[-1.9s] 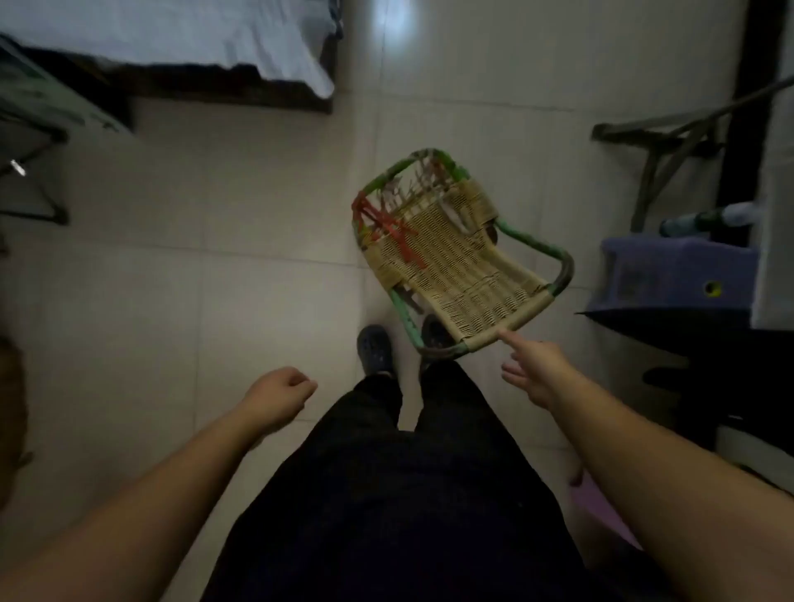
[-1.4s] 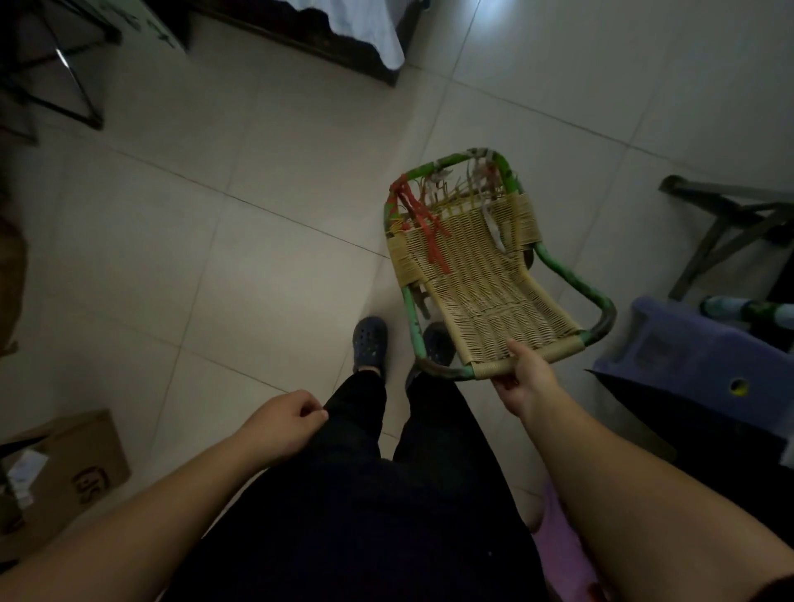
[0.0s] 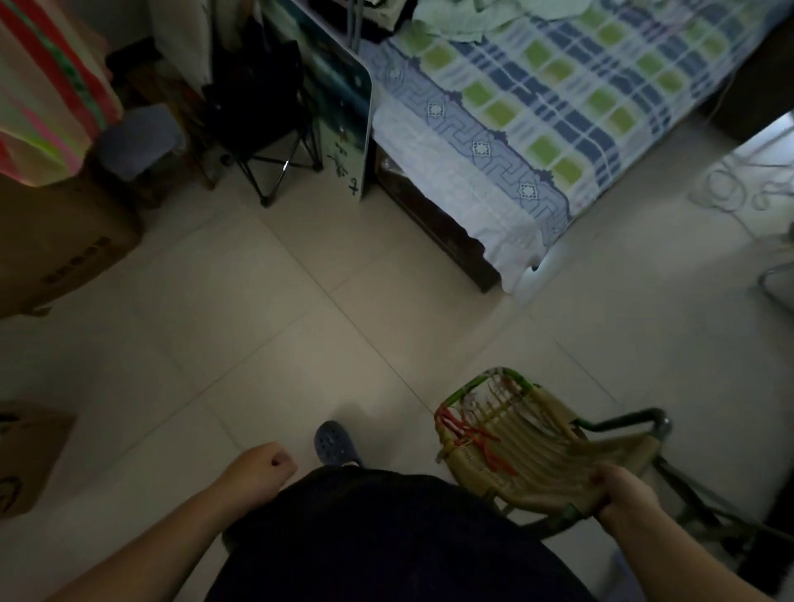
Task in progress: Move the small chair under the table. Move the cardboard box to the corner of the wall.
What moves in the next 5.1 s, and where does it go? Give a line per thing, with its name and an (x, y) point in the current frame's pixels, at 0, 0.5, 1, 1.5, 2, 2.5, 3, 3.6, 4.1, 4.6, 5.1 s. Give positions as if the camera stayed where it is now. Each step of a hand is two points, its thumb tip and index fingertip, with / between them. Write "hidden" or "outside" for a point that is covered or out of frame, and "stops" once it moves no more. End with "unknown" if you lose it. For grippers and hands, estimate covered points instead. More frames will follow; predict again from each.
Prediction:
small woven chair with green frame: (527, 447) (461, 327) (404, 237) (352, 172) (315, 143) (324, 167) (316, 160) (285, 175) stops
left hand: (290, 468)/(286, 479) (183, 409)/(176, 419) (207, 259)/(212, 267) (166, 230)/(174, 235) (166, 169)/(163, 177) (175, 186)/(175, 198) (182, 165)/(182, 177) (168, 178)/(174, 183) (201, 280)/(210, 281) (103, 453)/(121, 451) outside/(0, 535)
right hand: (589, 488)/(594, 471) (511, 338)/(526, 333) (443, 212)/(442, 207) (374, 141)/(379, 142) (321, 123)/(329, 124) (332, 150)/(337, 159) (325, 133)/(335, 144) (317, 111)/(320, 114) (242, 123)/(243, 124) (112, 263)/(113, 264) (66, 274)/(68, 275)

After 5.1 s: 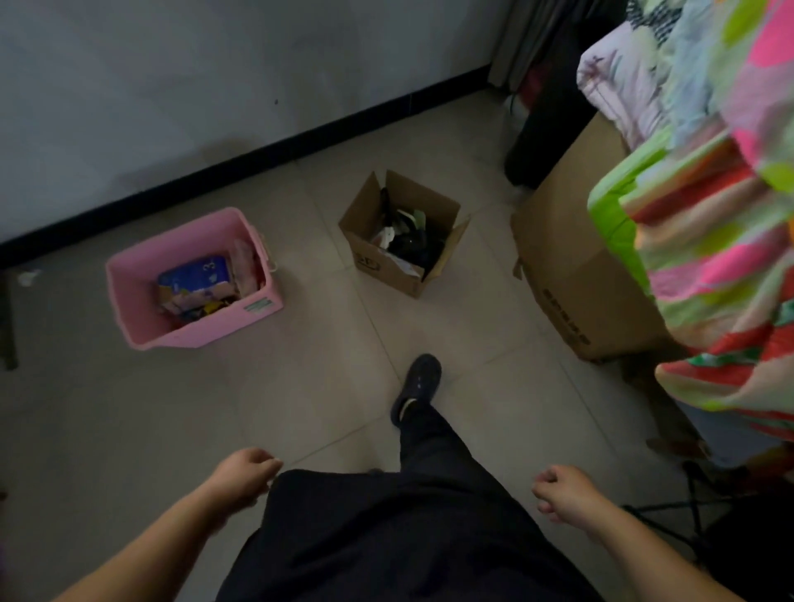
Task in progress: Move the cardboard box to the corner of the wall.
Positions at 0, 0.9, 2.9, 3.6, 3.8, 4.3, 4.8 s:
small open cardboard box: (403, 233) (403, 233) (423, 200) (387, 389) (340, 488) outside outside
left hand: (278, 464)/(278, 474) (322, 209)/(320, 220) (387, 120)/(382, 127) (443, 307)/(439, 302) (418, 429)/(419, 418) outside outside
right hand: (538, 496)/(536, 498) (472, 228)/(468, 228) (470, 231)/(471, 242) (326, 484)/(331, 485) (243, 586)/(249, 583) outside outside

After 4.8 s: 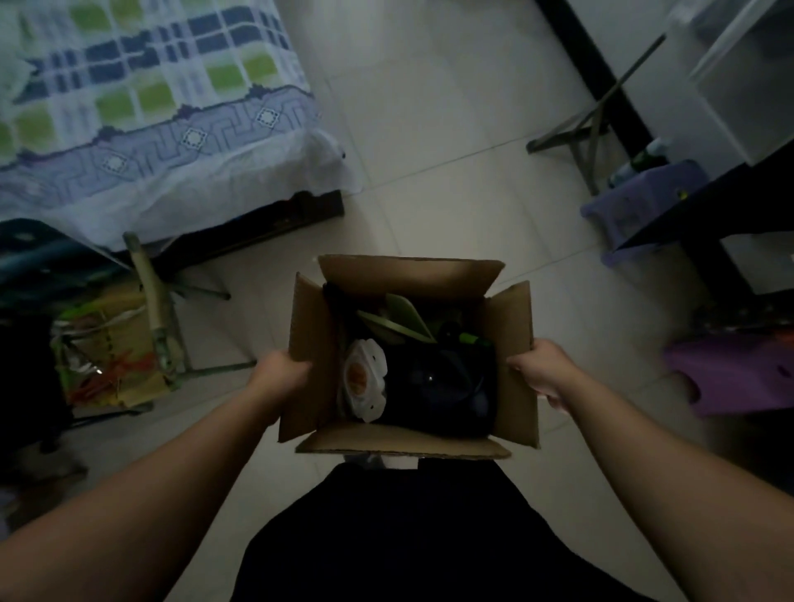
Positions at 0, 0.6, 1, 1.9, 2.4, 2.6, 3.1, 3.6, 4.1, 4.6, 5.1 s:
small open cardboard box: (412, 360) (467, 181) (443, 73) outside outside outside outside outside outside outside outside
left hand: (310, 363)/(308, 369) (380, 175)/(382, 171) (362, 64)/(363, 59) outside outside outside outside outside outside outside outside
right hand: (506, 363)/(506, 361) (551, 195)/(550, 198) (522, 90)/(522, 97) outside outside outside outside outside outside outside outside

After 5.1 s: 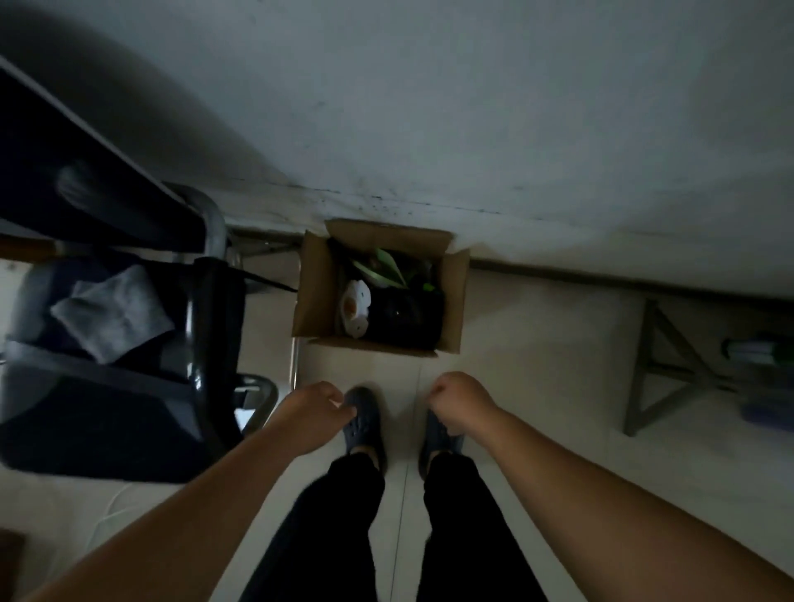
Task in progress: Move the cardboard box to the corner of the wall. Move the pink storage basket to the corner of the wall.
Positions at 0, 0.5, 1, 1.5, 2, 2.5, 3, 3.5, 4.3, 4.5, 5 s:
left hand: (352, 405)/(341, 403) outside outside outside outside outside outside outside outside outside outside
right hand: (432, 400)/(432, 410) outside outside outside outside outside outside outside outside outside outside

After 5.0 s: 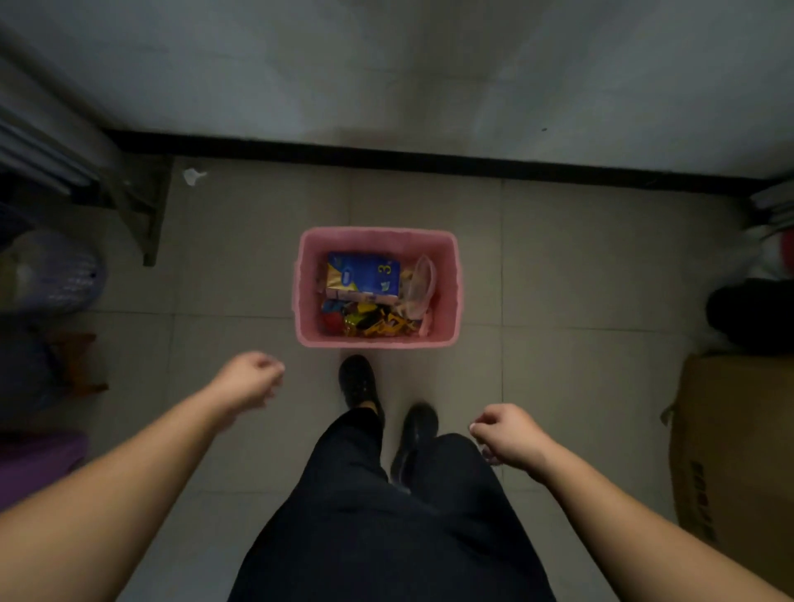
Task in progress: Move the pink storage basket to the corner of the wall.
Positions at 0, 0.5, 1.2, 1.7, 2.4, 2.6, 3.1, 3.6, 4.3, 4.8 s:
pink plastic storage basket: (377, 288) (377, 288) (380, 289) (365, 286) (304, 332) (269, 384) outside outside outside outside
left hand: (282, 366)/(286, 376) (311, 282)/(306, 291) (295, 272)/(293, 295) (197, 297)/(217, 333) (122, 500)/(165, 507) outside outside outside outside outside
right hand: (473, 431)/(471, 438) (454, 293)/(462, 298) (464, 256)/(463, 277) (477, 179)/(482, 231) (334, 146)/(382, 197) (252, 196)/(308, 229) (17, 578)/(85, 547) outside outside outside

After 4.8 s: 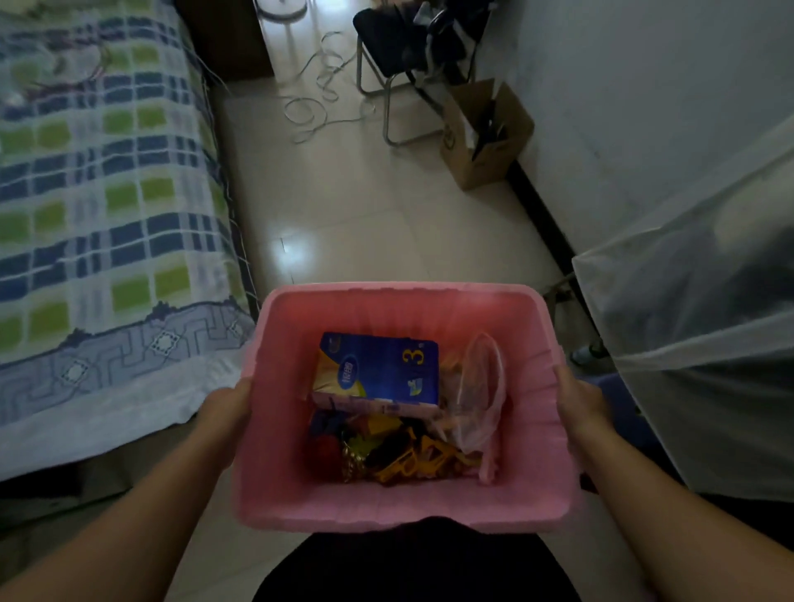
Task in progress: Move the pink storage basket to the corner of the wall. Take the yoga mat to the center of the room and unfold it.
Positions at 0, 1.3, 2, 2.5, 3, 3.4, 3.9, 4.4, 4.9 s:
pink plastic storage basket: (407, 407) (463, 139) (520, 184) (516, 220) stops
left hand: (254, 377)/(257, 395) (408, 44)/(400, 59) (510, 103)/(499, 111) (510, 154)/(503, 159) (512, 158)/(502, 165) (509, 160)/(499, 166) unknown
right hand: (557, 365)/(551, 390) (576, 123)/(568, 153) (595, 210)/(576, 217) (564, 242)/(558, 258) (556, 243)/(557, 258) (555, 246)/(558, 260) unknown

